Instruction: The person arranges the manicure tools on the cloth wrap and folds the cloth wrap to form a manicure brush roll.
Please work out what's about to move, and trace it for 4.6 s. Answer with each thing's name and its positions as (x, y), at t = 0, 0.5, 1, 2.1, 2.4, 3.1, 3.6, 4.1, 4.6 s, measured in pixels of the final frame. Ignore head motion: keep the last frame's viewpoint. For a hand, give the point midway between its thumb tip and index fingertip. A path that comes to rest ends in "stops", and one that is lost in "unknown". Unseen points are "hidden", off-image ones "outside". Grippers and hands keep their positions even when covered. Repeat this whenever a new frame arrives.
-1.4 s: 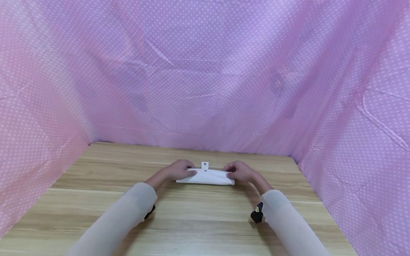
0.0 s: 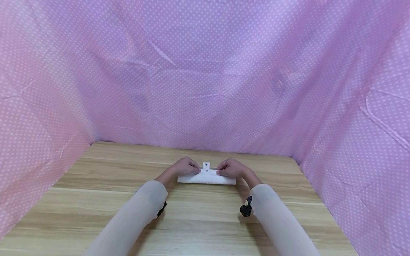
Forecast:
right hand: (216, 173) (207, 167) (205, 167) (207, 172) (206, 171) stops

